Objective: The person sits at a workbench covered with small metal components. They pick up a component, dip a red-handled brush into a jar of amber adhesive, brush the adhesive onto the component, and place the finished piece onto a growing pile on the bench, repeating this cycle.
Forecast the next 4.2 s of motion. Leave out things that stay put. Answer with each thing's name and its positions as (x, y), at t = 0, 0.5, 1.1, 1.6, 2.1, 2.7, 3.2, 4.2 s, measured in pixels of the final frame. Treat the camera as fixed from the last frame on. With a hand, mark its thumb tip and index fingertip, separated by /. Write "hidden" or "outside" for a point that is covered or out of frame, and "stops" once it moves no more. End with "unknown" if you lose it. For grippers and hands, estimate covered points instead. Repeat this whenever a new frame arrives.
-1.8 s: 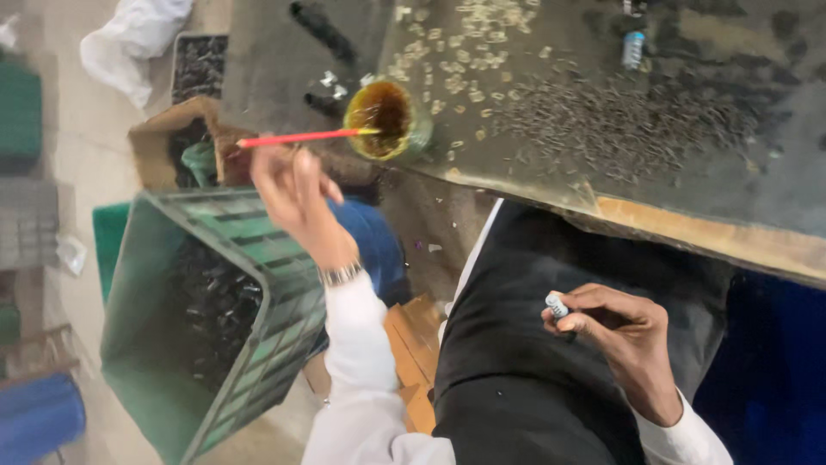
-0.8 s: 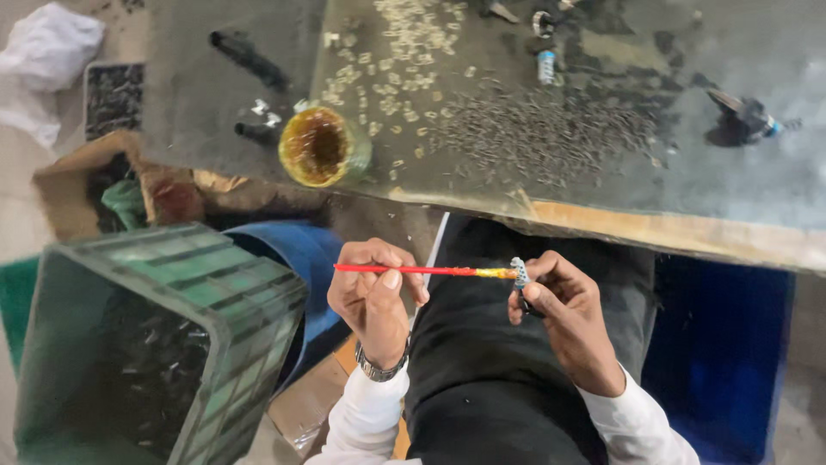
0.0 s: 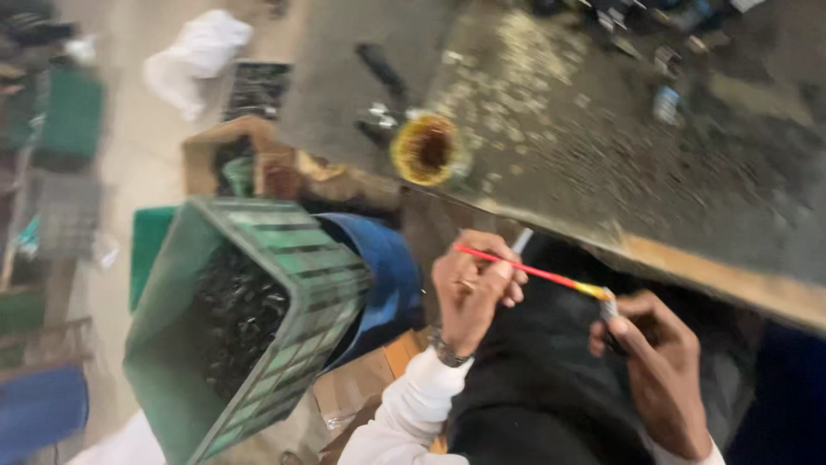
red-handled brush: (530, 271) (393, 216) (386, 162) stops
lock cylinder with key: (608, 307) (645, 321) hidden hidden hidden hidden hidden hidden
lock cylinder with key: (667, 101) (667, 101) (667, 101) (667, 101) (801, 20) (632, 340) hidden hidden
left hand: (495, 265)/(492, 255) (367, 221)/(365, 214) (459, 257)/(461, 248) (529, 239)/(536, 216) (552, 274)/(555, 265) (629, 324)/(627, 321) (592, 269)/(588, 238) (589, 244)/(590, 219)
right hand: (614, 321)/(609, 317) (657, 333)/(647, 317) (823, 382)/outside (642, 299)/(655, 260) (781, 43)/(755, 24) (643, 349)/(628, 341) (624, 292)/(649, 280) (776, 175)/(800, 171)

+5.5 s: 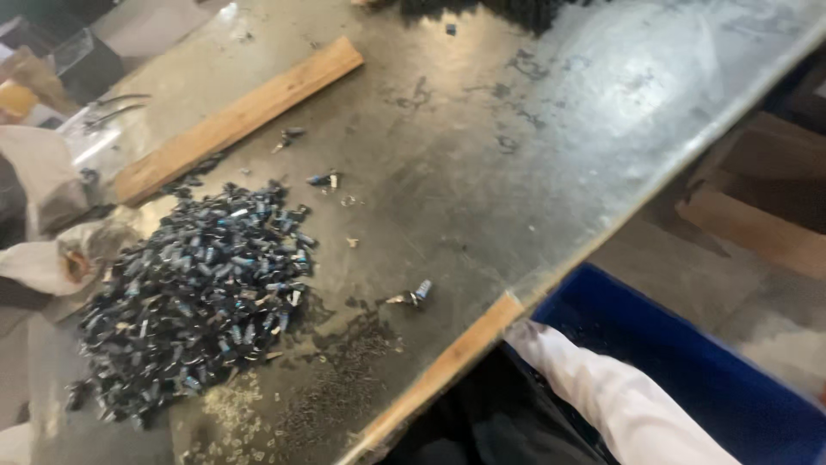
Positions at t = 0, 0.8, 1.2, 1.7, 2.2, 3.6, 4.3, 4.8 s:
lock cylinder with key: hidden hidden (550, 406) (471, 444) (477, 459) outside outside outside
left hand: (416, 427)/(407, 415) (432, 464)/(427, 453) (450, 463)/(447, 452) outside outside outside outside outside
right hand: (451, 290)/(452, 290) (482, 301)/(475, 306) (545, 409)/(538, 404) (480, 455)/(471, 450) outside/(483, 459) outside outside outside

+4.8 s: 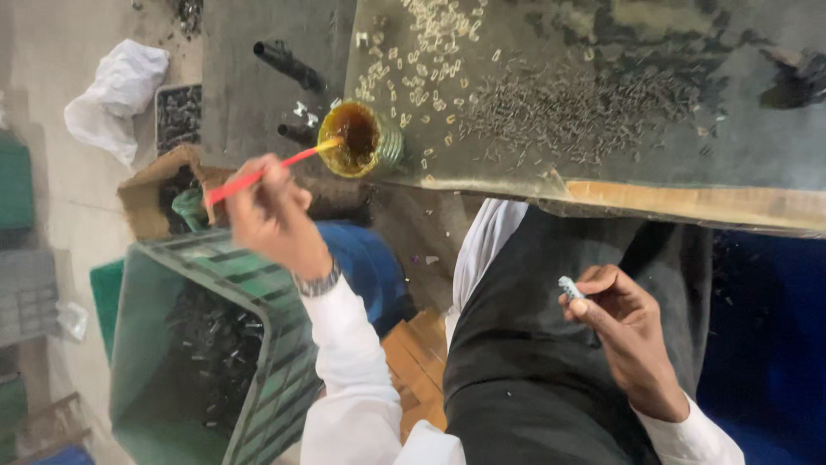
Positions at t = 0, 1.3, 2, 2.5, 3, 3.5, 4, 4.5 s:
red-handled brush: (274, 168) (522, 265) (297, 183) stops
lock cylinder with key: (570, 291) (605, 286) hidden hidden hidden hidden hidden hidden
lock cylinder with key: hidden hidden hidden hidden hidden outside (683, 295) (655, 296)
left hand: (269, 163)/(271, 160) (497, 257)/(493, 253) (364, 223)/(335, 217) unknown
right hand: (576, 304)/(580, 293) (614, 297)/(614, 294) (787, 274)/(815, 272) (694, 276)/(712, 258) (700, 285)/(715, 266) (655, 297)/(665, 275) (650, 303)/(668, 265) (653, 303)/(630, 289)

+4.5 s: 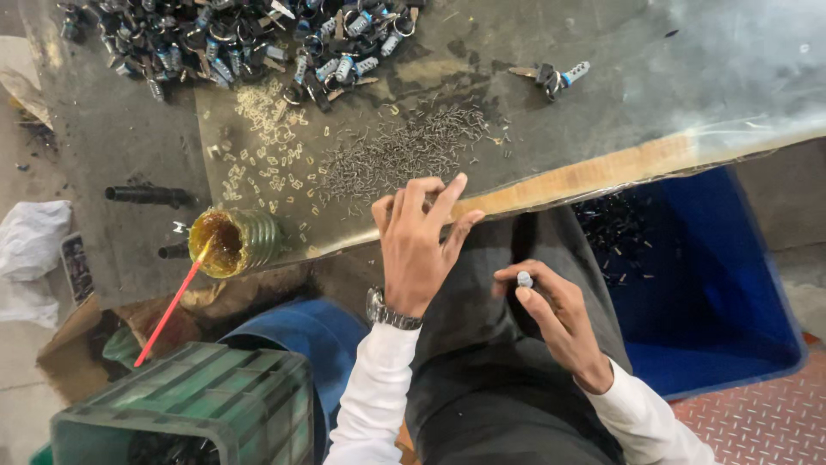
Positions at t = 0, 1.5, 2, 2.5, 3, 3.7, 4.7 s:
lock cylinder with key: (524, 282) hidden hidden (505, 272) (512, 298) (511, 298) (488, 295)
right hand: (523, 289)/(506, 283) (495, 276)/(493, 253) (511, 282)/(511, 249) (509, 294)/(503, 281) (515, 312)/(511, 304) (510, 313)/(511, 300) (495, 306)/(490, 304)

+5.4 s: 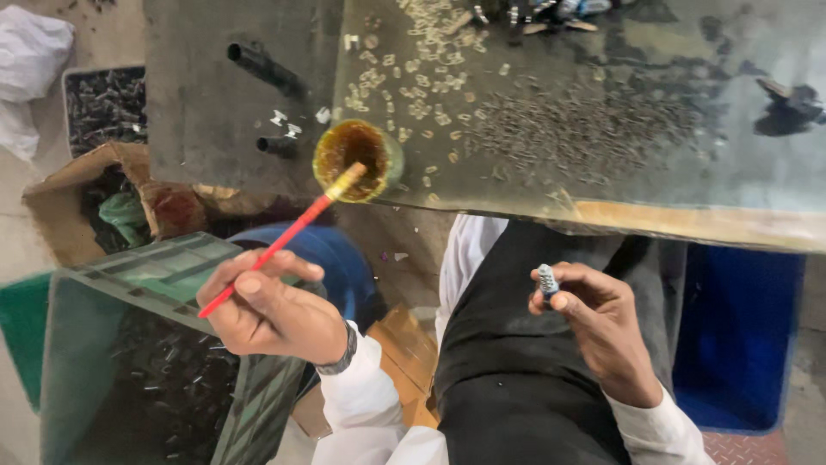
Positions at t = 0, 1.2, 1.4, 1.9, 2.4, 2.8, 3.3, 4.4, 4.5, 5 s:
red-handled brush: (283, 240) (515, 277) (520, 276) (329, 256) (277, 207) stops
lock cylinder with key: (547, 283) (601, 286) (597, 285) (656, 284) hidden hidden hidden hidden hidden hidden
lock cylinder with key: hidden hidden hidden hidden hidden hidden (687, 306) (611, 285) (610, 287) (624, 292)
left hand: (241, 281)/(250, 260) (472, 281)/(469, 264) (479, 281)/(472, 266) (285, 295)/(292, 277) (452, 215)/(456, 203) outside (662, 286)/(677, 260) (603, 286)/(610, 276) (606, 289)/(610, 277) (610, 289)/(615, 281)
right hand: (552, 297)/(540, 276) (613, 304)/(611, 293) (609, 302)/(608, 291) (662, 301)/(662, 291) (731, 261)/(769, 246) (648, 290)/(662, 270) (634, 317)/(636, 292) (622, 297)/(600, 280) (615, 301)/(600, 285) (626, 303)/(603, 290)

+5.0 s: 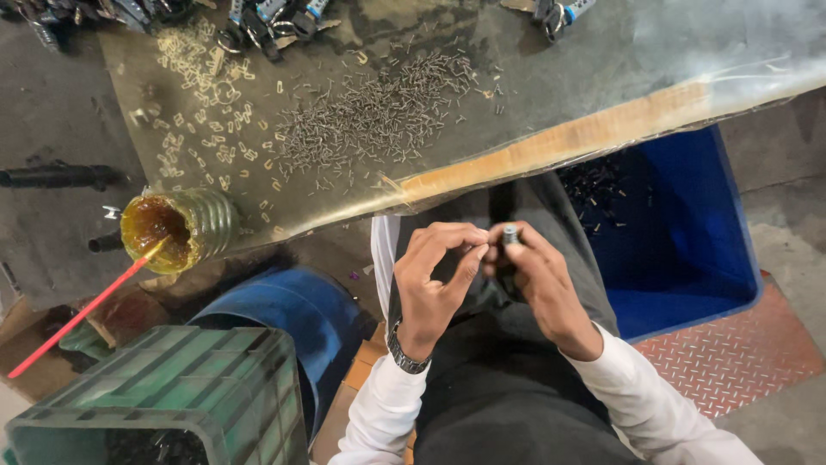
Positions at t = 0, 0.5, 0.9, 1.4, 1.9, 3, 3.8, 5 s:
red-handled brush: (88, 310) (88, 310) (88, 310) (88, 310) (88, 310) (250, 300) (350, 276) (68, 298)
lock cylinder with key: (510, 239) (490, 247) (489, 248) (478, 254) (467, 255) (441, 271) (462, 259) hidden
left hand: (480, 246)/(476, 237) (480, 250)/(471, 239) (478, 250)/(472, 241) (463, 256)/(452, 237) (436, 266)/(432, 257) (203, 322)/(227, 305) (311, 287)/(326, 274) (299, 217)/(292, 203)
right hand: (514, 249)/(493, 244) (490, 261)/(490, 252) (490, 261)/(493, 251) (487, 263)/(482, 261) (477, 261)/(473, 263) (449, 286)/(453, 271) (469, 275)/(477, 260) (580, 181)/(587, 157)

